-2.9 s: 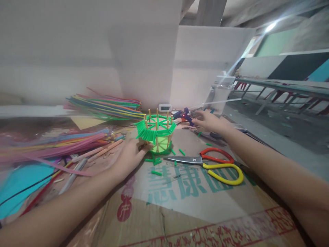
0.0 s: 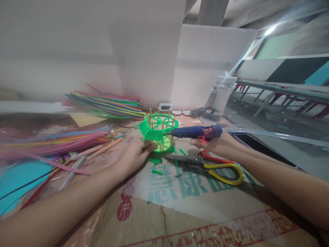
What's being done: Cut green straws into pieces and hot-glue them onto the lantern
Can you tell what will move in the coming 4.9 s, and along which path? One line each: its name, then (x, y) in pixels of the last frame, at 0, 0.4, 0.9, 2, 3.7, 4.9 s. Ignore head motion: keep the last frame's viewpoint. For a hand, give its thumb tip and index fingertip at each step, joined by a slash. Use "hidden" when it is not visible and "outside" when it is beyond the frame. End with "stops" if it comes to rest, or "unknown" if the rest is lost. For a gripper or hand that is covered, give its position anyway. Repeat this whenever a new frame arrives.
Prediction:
right hand: (186, 141)/(190, 140) (188, 143)/(191, 141) (189, 136)/(189, 138) (186, 137)/(185, 134) unknown

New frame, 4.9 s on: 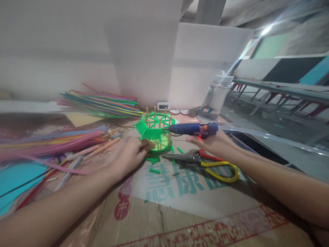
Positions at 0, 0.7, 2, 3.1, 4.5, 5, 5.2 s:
blue hot glue gun: (196, 130) (205, 110) (182, 114) stops
short green straw piece: (180, 150) (180, 150) (180, 150) (164, 136) (163, 136) (161, 136) (160, 136)
right hand: (183, 137)/(181, 131) (198, 113)/(196, 125) (183, 149)/(182, 151) (166, 133)/(168, 142) (165, 133)/(167, 143) (161, 136)/(166, 144) (161, 136)/(166, 143)

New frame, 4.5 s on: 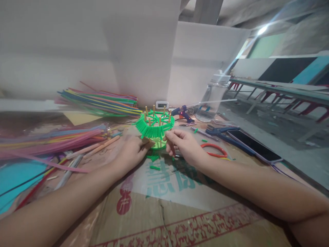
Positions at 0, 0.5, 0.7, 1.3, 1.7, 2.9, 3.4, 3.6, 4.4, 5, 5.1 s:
blue hot glue gun: (181, 113) (181, 113) (181, 113) (181, 113) (181, 113) (208, 115) (197, 125) (197, 126) stops
right hand: (165, 131)/(167, 141) (161, 133)/(166, 141) (161, 133)/(166, 141) (177, 137)/(179, 140) (194, 122)/(193, 115) (193, 125)/(193, 127) (185, 133)/(191, 140) (185, 133)/(190, 138) (184, 134)/(180, 127) (183, 134)/(178, 125) (182, 135)/(178, 123)

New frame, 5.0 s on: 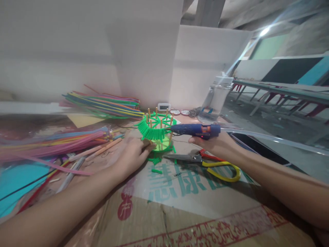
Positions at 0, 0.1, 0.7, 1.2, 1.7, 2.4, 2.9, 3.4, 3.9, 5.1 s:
blue hot glue gun: (198, 130) (198, 130) (198, 131) (198, 131) (198, 130) (198, 132) (212, 108) (184, 114) stops
right hand: (185, 137)/(180, 128) (184, 138)/(180, 126) (185, 140)/(179, 129) (185, 139)/(180, 129) (186, 137)/(183, 132) (187, 141)/(183, 132) (202, 114)/(201, 128) (180, 119)/(183, 118) (192, 123)/(192, 121) (179, 148)/(177, 148)

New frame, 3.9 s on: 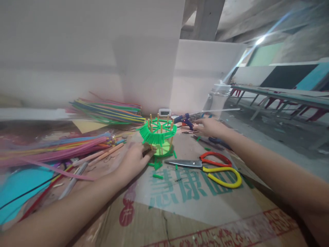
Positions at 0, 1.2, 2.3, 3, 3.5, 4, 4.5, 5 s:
short green straw piece: (175, 154) (178, 151) (167, 142) (171, 153) (188, 145) (177, 147) (175, 139) (167, 140)
left hand: (154, 150)/(155, 153) (155, 150)/(154, 154) (154, 151)/(153, 156) (158, 158)/(159, 142) (173, 174)/(172, 185) (148, 152)/(146, 151) (155, 151)/(153, 157) (155, 151)/(154, 157)
right hand: (192, 128)/(192, 126) (179, 153)/(177, 153) (165, 140)/(168, 148) (173, 160)/(175, 169) (193, 148)/(193, 156) (182, 148)/(182, 152) (176, 137)/(176, 143) (169, 141)/(171, 149)

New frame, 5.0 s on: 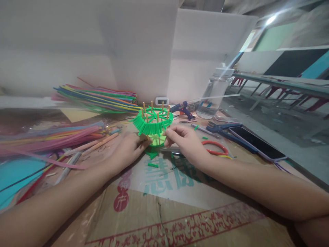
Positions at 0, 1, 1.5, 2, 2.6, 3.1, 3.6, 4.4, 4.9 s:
left hand: (150, 141)/(150, 146) (150, 140)/(149, 146) (145, 136)/(144, 141) unknown
right hand: (165, 129)/(167, 138) (169, 124)/(172, 139) (164, 135)/(165, 143) (161, 134)/(165, 142) (168, 135)/(166, 137) (175, 124)/(179, 129) (164, 135)/(163, 123) (166, 133)/(165, 120) (169, 142)/(165, 143)

